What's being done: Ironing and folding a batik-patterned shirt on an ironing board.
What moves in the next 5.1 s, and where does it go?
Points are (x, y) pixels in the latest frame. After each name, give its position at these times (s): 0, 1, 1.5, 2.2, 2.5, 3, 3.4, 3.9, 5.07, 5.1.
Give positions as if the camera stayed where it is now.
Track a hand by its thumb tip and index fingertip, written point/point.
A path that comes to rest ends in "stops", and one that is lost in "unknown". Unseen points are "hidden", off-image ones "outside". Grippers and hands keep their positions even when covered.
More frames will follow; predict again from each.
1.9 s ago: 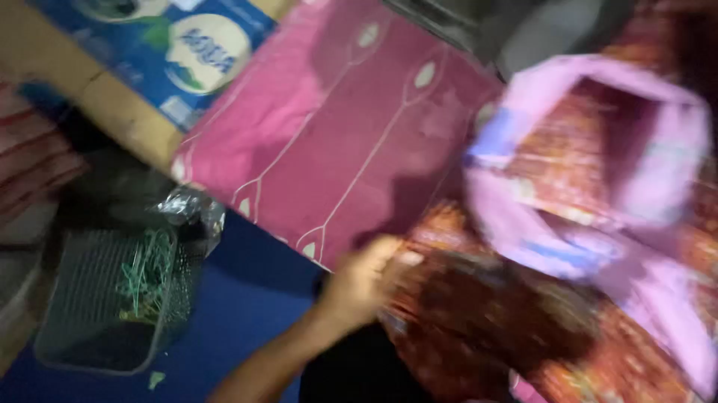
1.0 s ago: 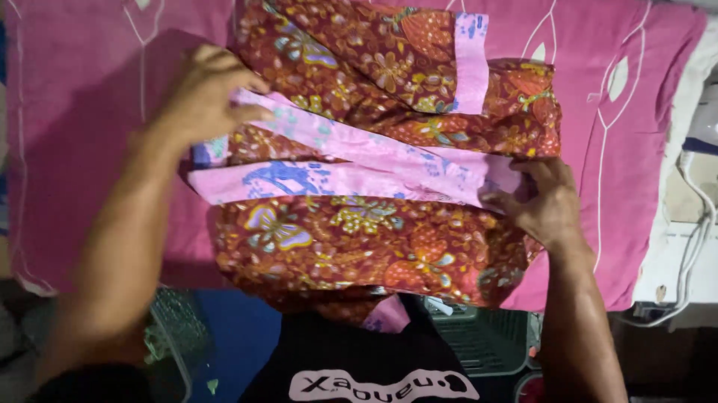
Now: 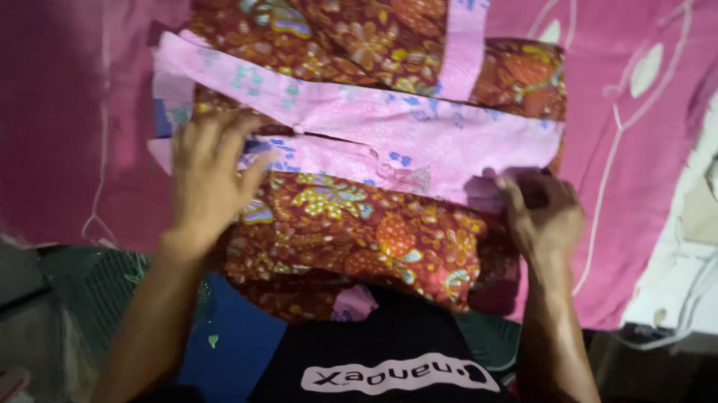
red batik shirt with pink trim: (365, 140) (356, 143) (333, 150) (362, 149) (359, 147) (350, 162) (328, 153) (337, 151) (301, 106) (297, 92)
left hand: (278, 153)/(255, 120) (243, 166)/(259, 143) (216, 167)/(209, 166) (212, 73)/(201, 69) (201, 69)/(182, 61) (166, 81)/(145, 59) (153, 118)/(143, 137) (165, 96)/(144, 90) (189, 168)/(175, 157) (206, 166)/(196, 151)
right hand: (512, 177)/(523, 178) (508, 236)/(499, 218) (520, 124)/(522, 132) (532, 141)/(533, 159) (539, 140)/(540, 155) (526, 158)/(541, 159) (431, 163)/(420, 164) (326, 152)/(338, 101) (477, 49)/(502, 33) (461, 36)/(484, 19)

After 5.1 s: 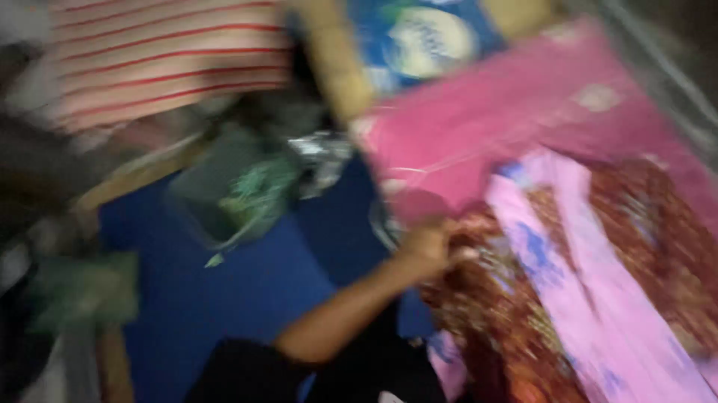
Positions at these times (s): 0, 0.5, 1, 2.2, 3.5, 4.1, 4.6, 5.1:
red batik shirt with pink trim: (583, 291) (550, 239) (631, 307) (549, 284) (554, 293) (550, 299) (535, 292) (536, 291)
left hand: (471, 244)/(467, 227) (490, 253)/(479, 228) (572, 390)/(568, 307) (505, 254)/(514, 227) (556, 166)/(562, 151) (556, 163)/(533, 153) (561, 160)/(551, 151) (602, 173)/(607, 147)

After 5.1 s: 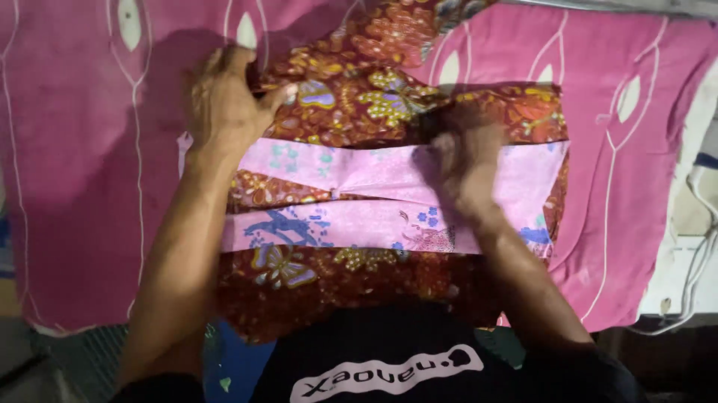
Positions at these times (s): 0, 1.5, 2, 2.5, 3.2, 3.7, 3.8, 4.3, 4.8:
red batik shirt with pink trim: (387, 196) (373, 186) (373, 186) (373, 186) (353, 179) (333, 183) (336, 176) (357, 180) (324, 195)
white and blue electric iron: hidden outside hidden hidden (375, 147) (489, 140) (524, 142) (499, 144) (326, 139)
left hand: (287, 88)/(255, 70) (310, 113)/(300, 81) unknown
right hand: (444, 133)/(439, 113) outside/(702, 200) unknown

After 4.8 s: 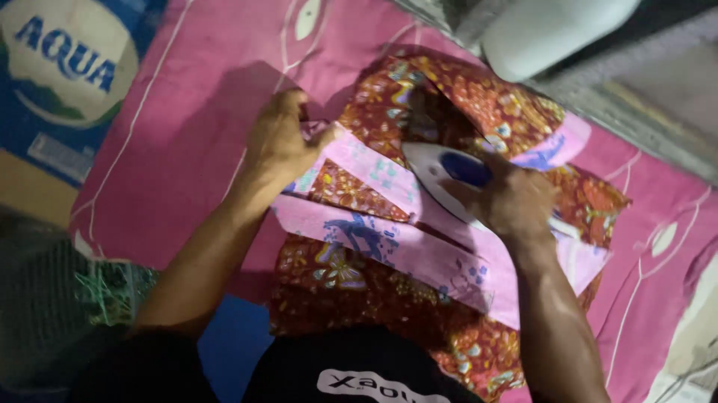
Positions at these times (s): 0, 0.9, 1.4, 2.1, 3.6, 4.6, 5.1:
red batik shirt with pink trim: (438, 229) (420, 222) (416, 226) (443, 227) (477, 254) (498, 237) (514, 251)
white and blue electric iron: (466, 182) (386, 172) (380, 167) (469, 177) (537, 255) (538, 305) (581, 336)
left hand: (337, 133)/(310, 99) (295, 143)/(289, 142) (279, 144)/(284, 144) (392, 150)/(402, 114) (392, 184)/(387, 164) (435, 293)/(436, 222) (369, 280)/(336, 259)
right hand: (449, 188)/(483, 171) (363, 172)/(394, 139) (355, 165)/(389, 128) (456, 176)/(500, 178) (518, 257)/(551, 241) (525, 307)/(556, 313) (571, 331)/(611, 345)

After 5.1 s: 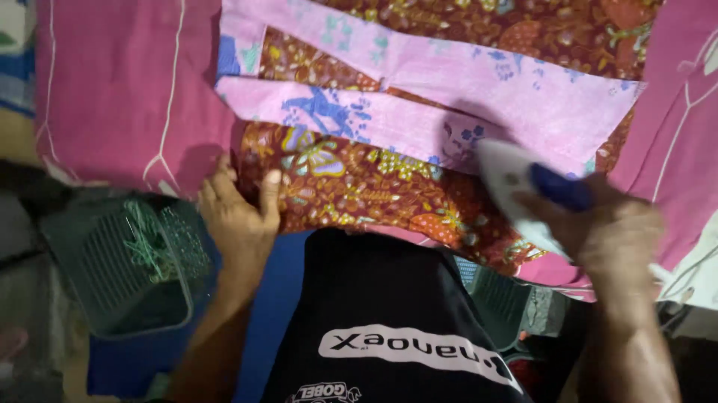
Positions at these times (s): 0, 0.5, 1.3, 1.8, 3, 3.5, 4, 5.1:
red batik shirt with pink trim: (432, 106) (372, 99) (335, 93) (348, 98) (435, 99) (435, 99) (435, 99) (248, 97)
white and blue electric iron: (544, 196) (409, 198) (446, 229) (285, 176) (524, 284) (526, 143) (637, 167) (545, 59)
left hand: (274, 176)/(232, 160) (200, 162)/(195, 171) (185, 139)/(169, 146) (189, 132)/(185, 145) (354, 229)/(367, 173) (410, 162)/(418, 93) (421, 166)/(426, 100) (94, 95)/(76, 100)
right hand: (532, 193)/(579, 199) (397, 204)/(449, 198) (439, 205)/(479, 241) (274, 178)/(326, 178) (519, 262)/(543, 301) (527, 114)/(568, 148) (645, 133)/(670, 172) (482, 71)/(518, 55)

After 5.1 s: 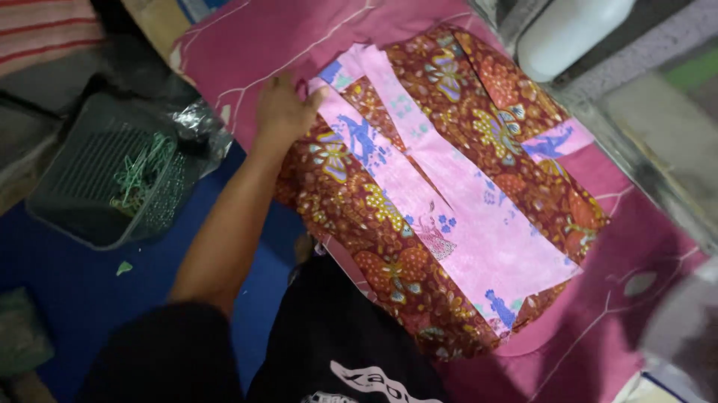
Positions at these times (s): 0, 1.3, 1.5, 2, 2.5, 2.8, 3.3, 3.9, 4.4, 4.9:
red batik shirt with pink trim: (432, 185) (456, 187) (469, 187) (460, 186) (470, 197) (439, 174) outside (330, 2) (484, 166) (512, 233)
white and blue electric iron: (687, 330) (481, 290) outside outside hidden hidden hidden hidden hidden outside
left hand: (324, 102)/(302, 92) (306, 154)/(305, 156) (329, 143)/(316, 152) (329, 153)/(312, 157) (324, 186)/(316, 192) (317, 201)/(307, 204) outside (262, 194)/(282, 151) (460, 345)/(487, 322) (414, 245)/(418, 207)
right hand: (633, 303)/(657, 309) (471, 293)/(504, 300) outside outside (700, 275)/(705, 280) (429, 68)/(416, 17) unknown

